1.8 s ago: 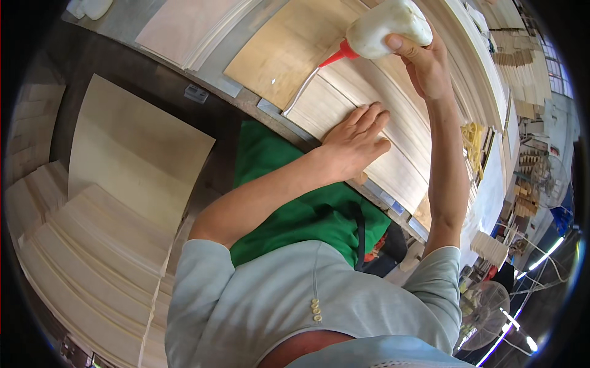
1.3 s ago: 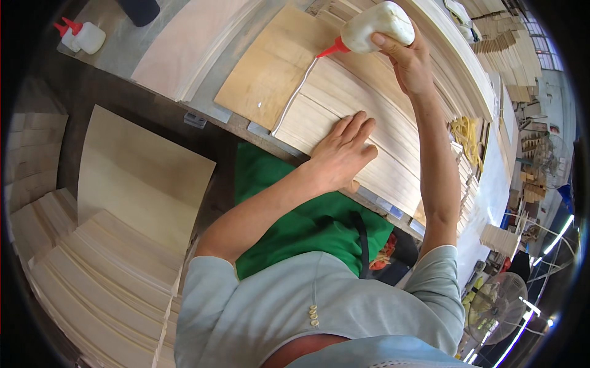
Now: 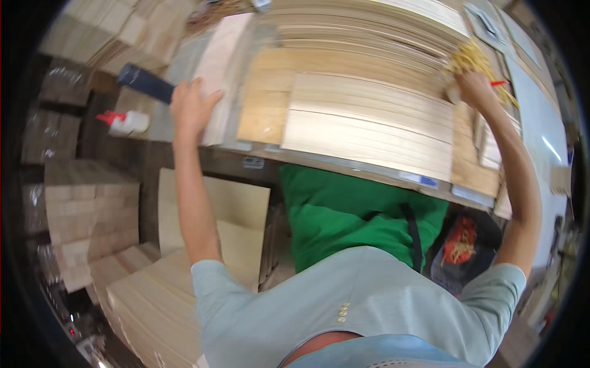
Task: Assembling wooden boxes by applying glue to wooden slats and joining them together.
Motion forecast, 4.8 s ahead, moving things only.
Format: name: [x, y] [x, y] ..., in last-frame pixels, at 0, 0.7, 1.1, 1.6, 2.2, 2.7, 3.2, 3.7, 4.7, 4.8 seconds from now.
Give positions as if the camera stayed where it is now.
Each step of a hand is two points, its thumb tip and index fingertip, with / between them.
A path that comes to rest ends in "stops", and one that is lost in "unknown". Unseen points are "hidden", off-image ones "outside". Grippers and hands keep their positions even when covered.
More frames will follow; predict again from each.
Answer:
thin pinkish plywood panel: [221, 69] [218, 52] [388, 135] [389, 115] [383, 114] [398, 118] stops
small wooden end piece: hidden hidden hidden hidden hidden [491, 145] [481, 150] [468, 159] [461, 157] [461, 157]
left hand: [219, 95]/[196, 79] [189, 116]/[185, 92] [306, 147]/[316, 124] [283, 98]/[290, 90] [294, 99]/[298, 90] [357, 106]/[363, 97] [358, 105]/[364, 98] [359, 106]/[365, 98] [358, 112]/[369, 93] [359, 113]/[370, 92]
right hand: [465, 88]/[462, 84] [460, 121]/[465, 93] [451, 144]/[451, 136] [449, 132]/[449, 122] [453, 132]/[452, 124] [480, 139]/[492, 123] [467, 156]/[494, 149] [471, 170]/[483, 161] [490, 156]/[500, 149] [488, 151]/[502, 145]

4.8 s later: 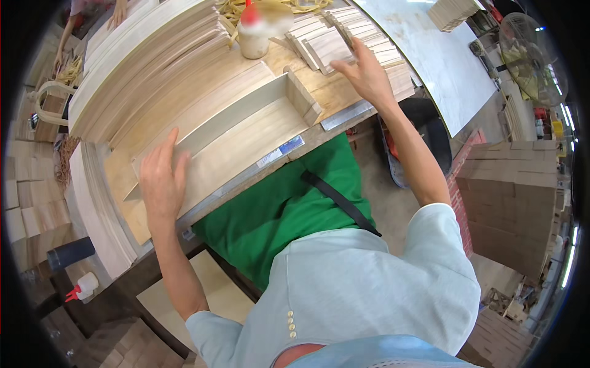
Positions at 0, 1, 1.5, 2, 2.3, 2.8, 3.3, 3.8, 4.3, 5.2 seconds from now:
thin pinkish plywood panel: [214, 126] [237, 106] [237, 106] [237, 106] [237, 106] [237, 106] [237, 106] [237, 106] hidden hidden
small wooden end piece: [330, 49] [207, 129] [131, 245] [140, 216] [141, 216] [144, 218] [144, 218] [144, 218] [144, 218] hidden
long pale wooden slat: [207, 107] [207, 107] [207, 107] [207, 107] [207, 107] [207, 107] [202, 111] [103, 171] [185, 143] [231, 137]
left hand: [182, 155]/[174, 132] [225, 157]/[201, 136] [131, 253]/[118, 251] [143, 223]/[127, 218] [146, 221]/[130, 214] [144, 158]/[128, 133] [164, 135]/[161, 118] [73, 169]/[68, 141] [210, 246]/[191, 224] [183, 215]/[162, 160]
right hand: [335, 61]/[349, 42] [253, 181]/[244, 119] [328, 79]/[324, 55] [321, 83]/[313, 68] [319, 83]/[312, 70] [334, 76]/[323, 64] [359, 80]/[352, 67] [234, 204]/[185, 120] [317, 151]/[264, 85] [328, 126]/[291, 61]

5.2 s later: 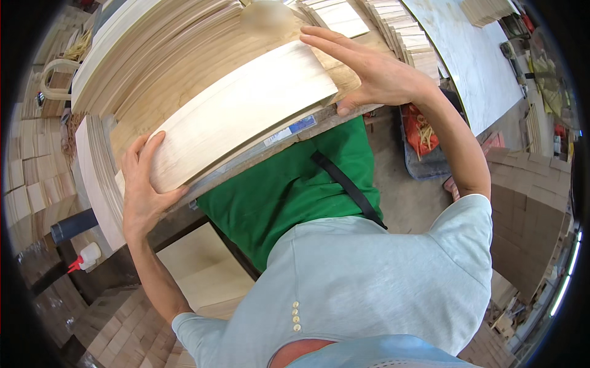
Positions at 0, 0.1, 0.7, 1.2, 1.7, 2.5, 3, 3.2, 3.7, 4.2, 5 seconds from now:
thin pinkish plywood panel: hidden hidden hidden hidden hidden [216, 106] [228, 111] [226, 112] stops
small wooden end piece: hidden hidden hidden hidden hidden [325, 39] [322, 52] stops
small wooden end piece: hidden hidden hidden hidden hidden [113, 185] [128, 176] stops
long pale wooden slat: [238, 112] [239, 111] [222, 121] [208, 129] [222, 128] [235, 141] [245, 136] [242, 136] [237, 136] stops
long pale wooden slat: hidden hidden hidden hidden hidden [197, 74] [210, 78] stops
yellow rubber band: hidden hidden hidden hidden hidden hidden hidden hidden hidden outside [203, 79]
left hand: [182, 193]/[161, 136] [184, 192]/[163, 135] [151, 224]/[116, 170] [156, 217]/[125, 165] [128, 193]/[146, 182] [140, 205]/[115, 166] [129, 193]/[120, 158] [132, 190]/[122, 157] [113, 200]/[112, 178] [131, 225]/[125, 216] [149, 125]/[152, 77]
right hand: [343, 109]/[306, 35] [340, 113]/[301, 38] [342, 116]/[311, 41] [339, 114]/[314, 42] [339, 54]/[331, 66] [342, 81]/[313, 22] [343, 94]/[322, 27] [330, 96]/[313, 28] outside outside [271, 61]/[253, 53]

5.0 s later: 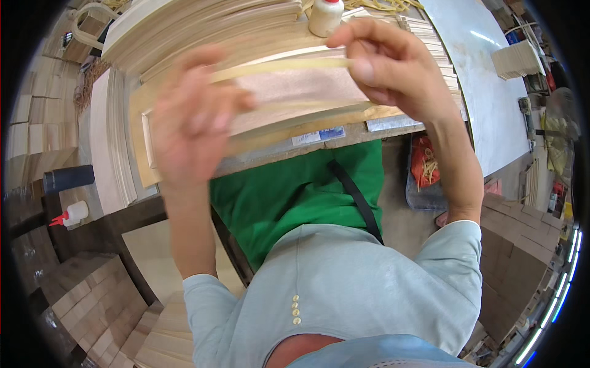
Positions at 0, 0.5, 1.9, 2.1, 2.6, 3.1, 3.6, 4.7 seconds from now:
thin pinkish plywood panel: [277, 91] [277, 91] [261, 103] stops
long pale wooden slat: [281, 120] [281, 120] [269, 129] [271, 130] [273, 128] stops
long pale wooden slat: [267, 60] [267, 60] [250, 69] [254, 68] [256, 65] [260, 64] [262, 63] [265, 63]
yellow rubber band: [286, 65] [245, 112] [263, 86] [268, 84] [266, 82] [261, 62] [262, 60] hidden
left hand: [219, 90]/[227, 43] [141, 157]/[131, 130] [138, 137]/[150, 129] [138, 138]/[148, 129] [160, 136]/[147, 109] [159, 136]/[146, 108] [159, 136]/[145, 109] [129, 133]/[138, 118]
right hand: [354, 73]/[334, 58] [393, 73]/[386, 53] [373, 57]/[361, 58] [377, 57]/[367, 53] [360, 74]/[359, 43] [363, 42]/[357, 37] [363, 40]/[355, 37] [385, 65]/[372, 66]

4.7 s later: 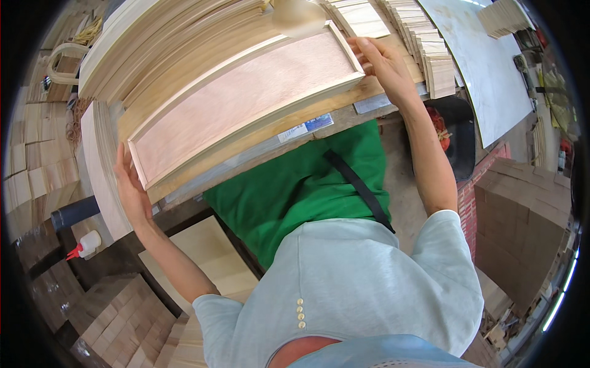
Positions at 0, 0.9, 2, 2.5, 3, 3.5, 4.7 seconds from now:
thin pinkish plywood panel: [243, 101] [249, 105] [251, 115] [251, 115] [251, 115] [247, 114] [255, 114]
small wooden end piece: [137, 165] [143, 163] [149, 167] [149, 167] [149, 167] [154, 164] [156, 164]
long pale wooden slat: [255, 127] [223, 77] [230, 73] [230, 73] [230, 73] [206, 95] [230, 82]
long pale wooden slat: [226, 66] [249, 118] [257, 118] [257, 118] [257, 118] [219, 152] [252, 132]
yellow rubber band: hidden hidden outside [299, 101] [229, 130] [218, 98] hidden
left hand: [119, 161]/[126, 144] [159, 193]/[120, 142] [129, 214]/[115, 199] [245, 84]/[216, 27] [137, 200]/[123, 177] [138, 161]/[137, 140] [138, 141]/[138, 144]
right hand: [361, 39]/[349, 44] [367, 89]/[342, 19] outside [299, 19]/[263, 14] [383, 52]/[371, 35] [361, 33]/[347, 22] [339, 34]/[340, 27]

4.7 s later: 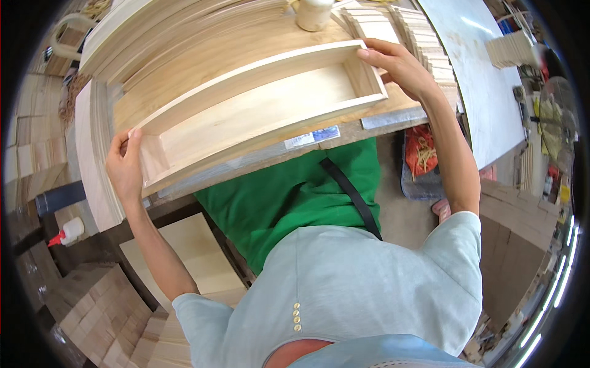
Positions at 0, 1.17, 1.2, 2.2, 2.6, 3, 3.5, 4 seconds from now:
thin pinkish plywood panel: [258, 115] [248, 114] [245, 114] [253, 113] [256, 113] [251, 112] [248, 112] [255, 136]
small wooden end piece: [366, 74] [354, 69] [357, 69] [357, 75] [358, 73] [354, 69] [350, 65] [347, 68]
small wooden end piece: [152, 156] [153, 155] [153, 156] [153, 155] [158, 152] [149, 152] [142, 142] [146, 144]
long pale wooden slat: [247, 81] [254, 81] [254, 79] [232, 84] [228, 85] [227, 84] [209, 77] [204, 87]
long pale wooden slat: [269, 138] [278, 137] [279, 136] [251, 142] [244, 143] [245, 142] [218, 125] [220, 136]
left hand: [136, 130]/[134, 133] [369, 99]/[361, 88] [364, 94]/[358, 80] [178, 179]/[157, 109] [176, 172]/[157, 104] [164, 167]/[128, 140] [233, 162]/[231, 123] [213, 166]/[206, 138]
right hand: [359, 49]/[357, 41] [352, 50]/[348, 49] [355, 52]/[351, 47] [364, 115]/[328, 41] [366, 100]/[331, 39] [347, 101]/[302, 45] [339, 108]/[293, 34] [353, 107]/[297, 37]

